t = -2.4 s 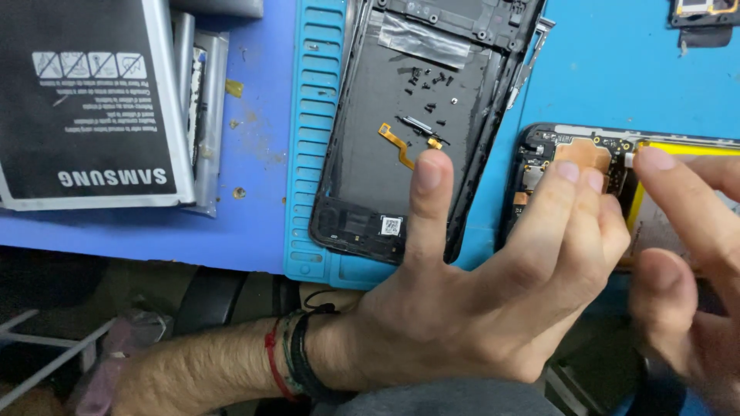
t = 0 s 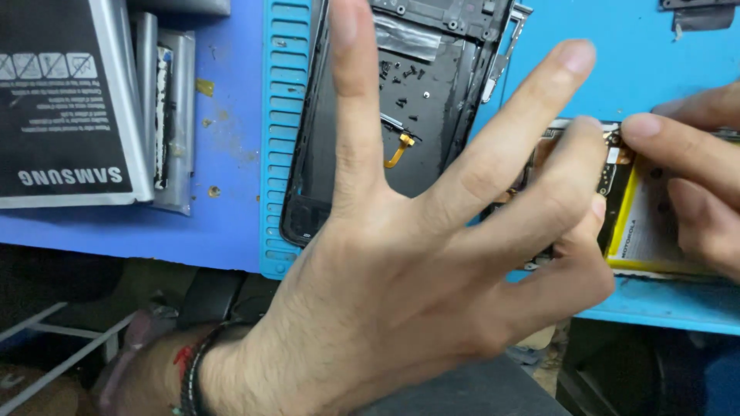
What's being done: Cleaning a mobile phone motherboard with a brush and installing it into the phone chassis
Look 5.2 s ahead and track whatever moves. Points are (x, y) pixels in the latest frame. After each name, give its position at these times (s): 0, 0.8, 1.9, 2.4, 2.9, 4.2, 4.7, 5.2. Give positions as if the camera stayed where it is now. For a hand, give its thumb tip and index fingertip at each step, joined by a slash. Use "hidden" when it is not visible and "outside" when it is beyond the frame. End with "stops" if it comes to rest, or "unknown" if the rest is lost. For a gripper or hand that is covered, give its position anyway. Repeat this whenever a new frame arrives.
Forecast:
phone motherboard with copper shielding: (557, 188) (567, 181) (573, 186) (574, 187) (576, 189) (573, 197) (573, 184) (571, 185)
left hand: (546, 198)/(567, 167) (572, 188)/(605, 159) (589, 218)/(632, 200) (593, 222)/(639, 205) (595, 207)/(646, 192) (557, 197)/(603, 183) (532, 172)/(568, 154) (543, 174)/(583, 156)

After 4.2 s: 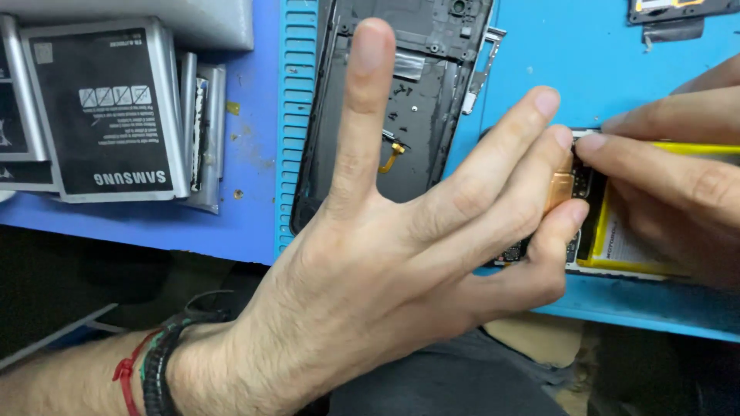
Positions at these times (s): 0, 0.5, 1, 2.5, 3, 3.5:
phone motherboard with copper shielding: (543, 196) (555, 187) (555, 188) (559, 180) (546, 192) (585, 232)
left hand: (518, 195)/(548, 179) (497, 172)/(518, 153) (508, 174)/(532, 155) (542, 201)/(592, 191) (518, 238)/(574, 200) (505, 361)/(514, 228)
right hand: (625, 171)/(597, 139) (651, 196)/(643, 149) (629, 196)/(639, 149) unknown

